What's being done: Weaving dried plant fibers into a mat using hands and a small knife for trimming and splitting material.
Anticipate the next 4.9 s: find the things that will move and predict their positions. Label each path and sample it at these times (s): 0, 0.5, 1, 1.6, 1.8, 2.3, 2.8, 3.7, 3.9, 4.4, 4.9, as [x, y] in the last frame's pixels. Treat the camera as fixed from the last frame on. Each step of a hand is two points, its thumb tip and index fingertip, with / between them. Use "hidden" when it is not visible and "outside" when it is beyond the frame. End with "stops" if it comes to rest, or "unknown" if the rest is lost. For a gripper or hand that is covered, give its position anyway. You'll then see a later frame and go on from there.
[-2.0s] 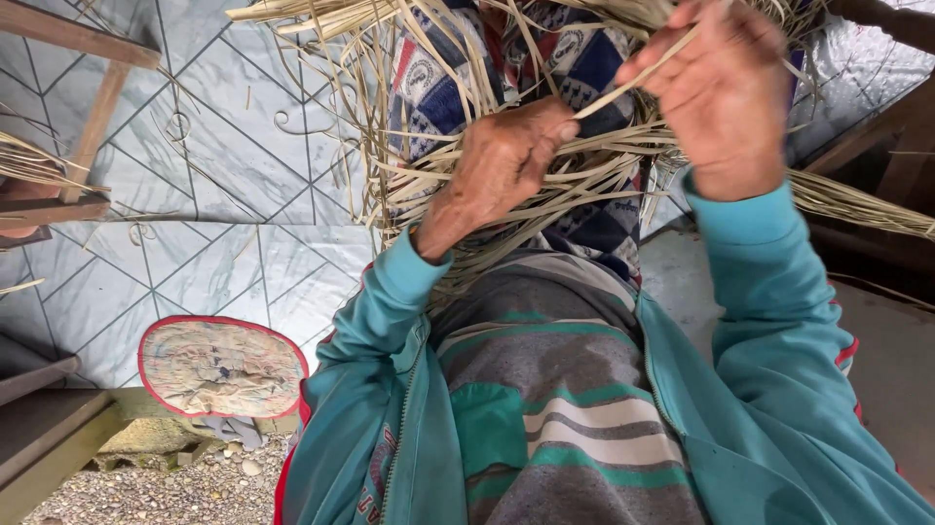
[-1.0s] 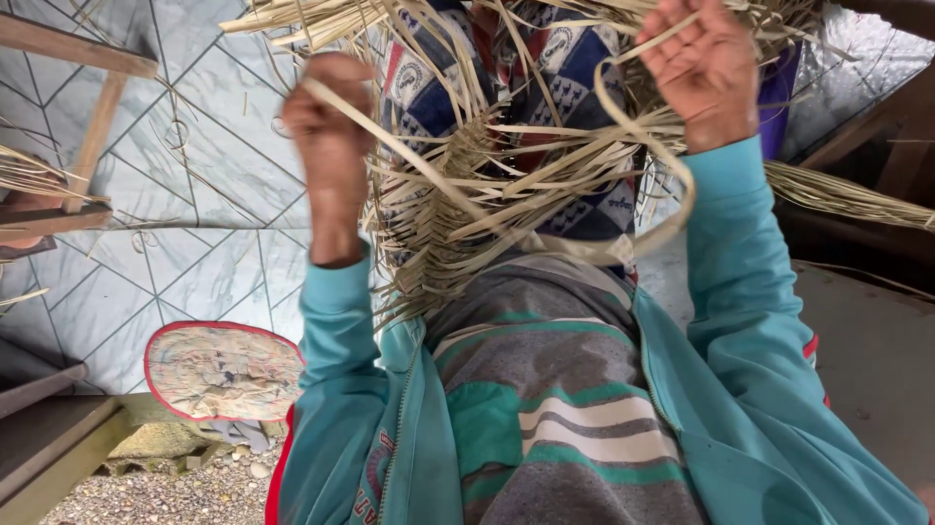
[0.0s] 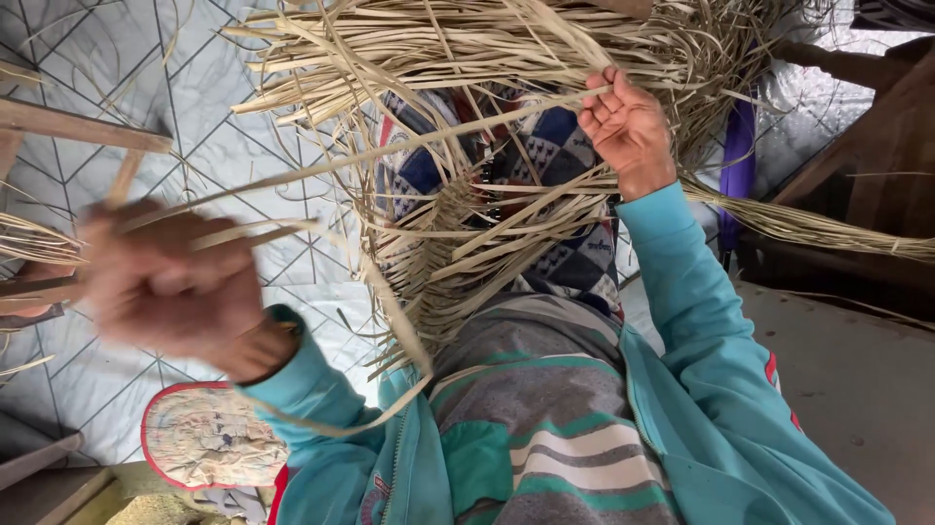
long dried leaf strip: [343, 163] [366, 266] [485, 148] [495, 44] [499, 35] outside outside [552, 95] [586, 105] [618, 36] [505, 129]
flat wooden scraping stick: [621, 6] [621, 6] [621, 6] outside outside [655, 22] [780, 77] [616, 63] [726, 43] [553, 107] outside
left hand: [149, 241]/[143, 278] [11, 186]/[96, 165] [467, 72]/[452, 28] [469, 112]/[484, 77] [464, 117]/[478, 81] [454, 114]/[473, 81] [459, 123]/[473, 105] [496, 186]/[503, 205] [447, 223]/[470, 252] [511, 135]/[505, 162] [487, 155]/[474, 181]
right hand: [624, 71]/[610, 71] [647, 194]/[617, 196] unknown

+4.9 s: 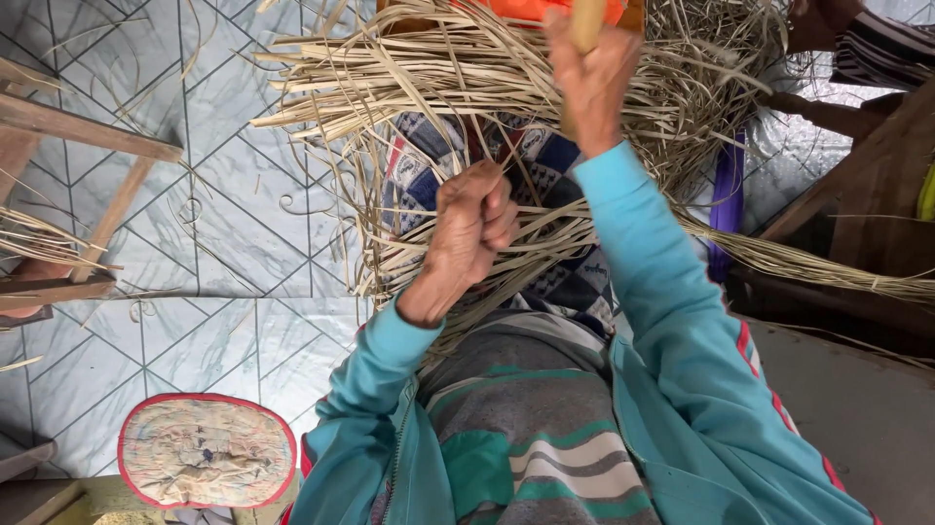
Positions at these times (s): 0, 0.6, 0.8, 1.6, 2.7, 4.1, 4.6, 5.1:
long dried leaf strip: [511, 152] [514, 124] [596, 64] [424, 139] [471, 139] [183, 94] [527, 81] [477, 129]
flat wooden scraping stick: [584, 32] [607, 54] [499, 102] [633, 98] hidden [645, 85] [585, 54] [605, 84]
left hand: [495, 175]/[482, 199] [450, 186]/[477, 160] [501, 177]/[505, 165] [202, 259]/[206, 274] [318, 231]/[314, 259] [283, 138]/[279, 130] [529, 143]/[535, 140] [467, 193]/[482, 202]
right hand: [554, 19]/[569, 62] [561, 60]/[588, 34] [479, 123]/[515, 149] [640, 3]/[653, 15] unknown

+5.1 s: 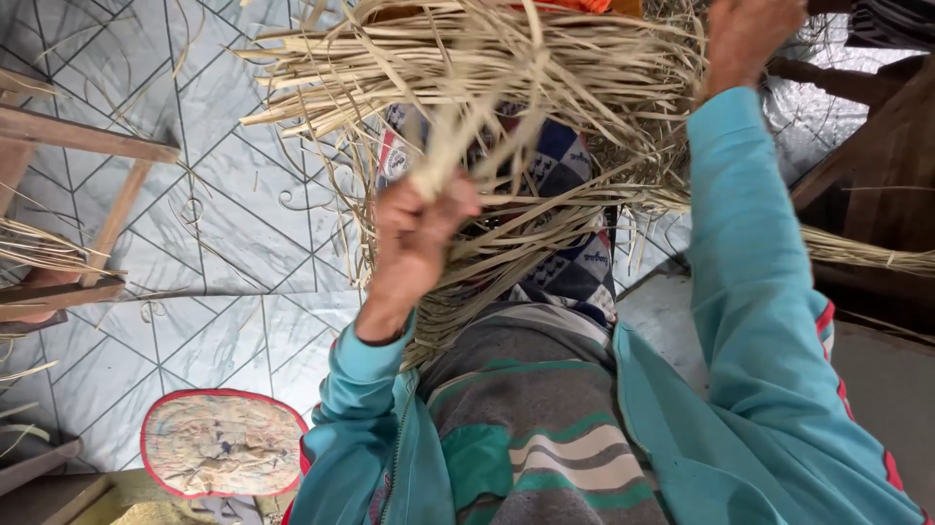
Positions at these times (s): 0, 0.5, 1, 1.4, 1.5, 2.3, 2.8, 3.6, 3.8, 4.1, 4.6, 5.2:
long dried leaf strip: [467, 124] [521, 114] [555, 108] [516, 181] [513, 185] [433, 233] [465, 186] [524, 98] [461, 105] [374, 73] [528, 106] [521, 102]
flat wooden scraping stick: [607, 74] [649, 121] [615, 149] [594, 168] [595, 148] [609, 86] [609, 84] [610, 80] [649, 79] [675, 78] [566, 64] [623, 48]
left hand: [460, 191]/[476, 199] [583, 117]/[594, 89] [481, 157]/[495, 163] [532, 154]/[544, 153] [521, 151]/[525, 165] [397, 154]/[389, 180] [110, 170]/[133, 179] [441, 158]/[457, 154] [275, 189]/[281, 163] [95, 177]/[109, 175] [531, 108]/[532, 109] [430, 176]/[426, 161]
right hand: outside [653, 78]/[643, 53] [786, 53]/[761, 76] [524, 142]/[532, 137] [524, 126]/[545, 145] outside unknown

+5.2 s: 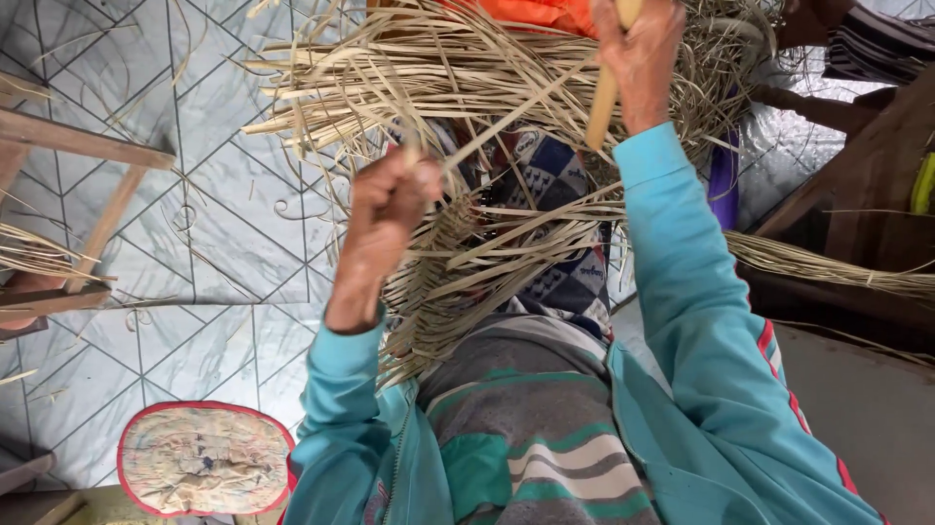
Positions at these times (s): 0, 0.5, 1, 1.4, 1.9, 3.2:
long dried leaf strip: [514, 114] [408, 130] [172, 47] [367, 103] [424, 125] [474, 151]
flat wooden scraping stick: [611, 66] [687, 74] [707, 66] [609, 82] [556, 72] [602, 92]
left hand: [426, 183]/[423, 168] [146, 216]/[137, 209] [299, 101]/[304, 81] [438, 91]/[445, 67] [464, 112]/[495, 90] [496, 200]/[501, 236]
right hand: outside/[612, 8] outside/[714, 10] outside [591, 39]/[585, 59] [520, 43]/[527, 86] [544, 62]/[535, 62]

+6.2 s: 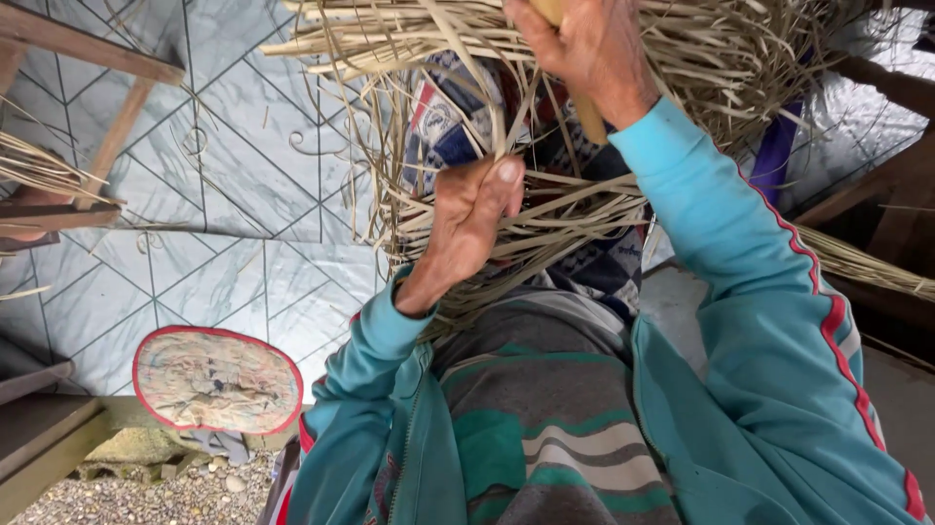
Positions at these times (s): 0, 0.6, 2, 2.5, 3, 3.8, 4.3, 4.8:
long dried leaf strip: [498, 124] [422, 102] [564, 149] [543, 162] [562, 189] [564, 200] [566, 197] [561, 189]
flat wooden scraping stick: [570, 66] hidden [630, 23] stops
left hand: [500, 159]/[518, 211] [371, 188]/[416, 228] [518, 115]/[454, 67] [506, 161]/[527, 167] [541, 183]/[547, 182] [549, 191]/[556, 196] [549, 190]/[552, 194] [550, 183]/[550, 195]
right hand: outside/[577, 27] outside/[627, 22] [533, 152]/[530, 155] [578, 155]/[570, 147] [584, 193]/[577, 193] [581, 198]/[576, 203] stops

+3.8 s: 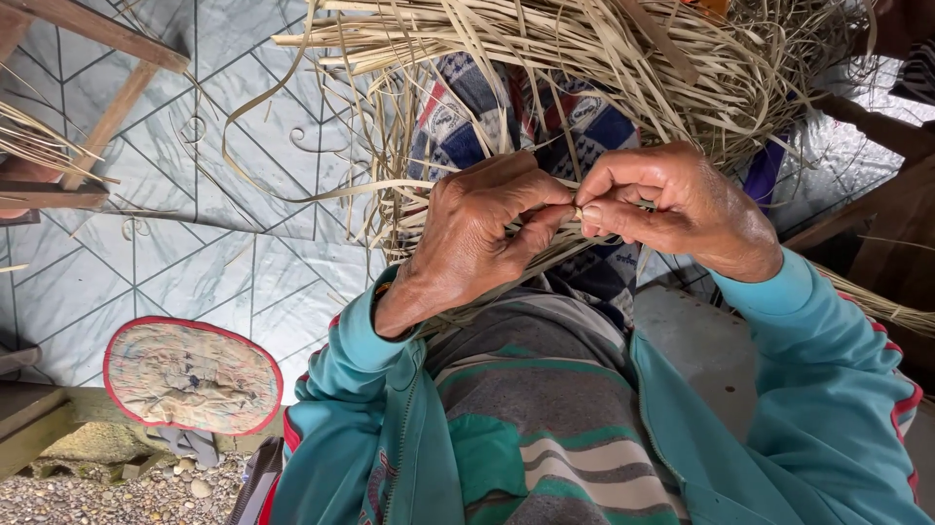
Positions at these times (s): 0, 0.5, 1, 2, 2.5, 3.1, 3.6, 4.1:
long dried leaf strip: [577, 211] [579, 208] [575, 201] [575, 192] [581, 212] stops
left hand: [566, 201]/[573, 206] [565, 200]/[569, 204] [567, 193]/[566, 205] [560, 189]/[574, 184] [569, 215]/[574, 215] stops

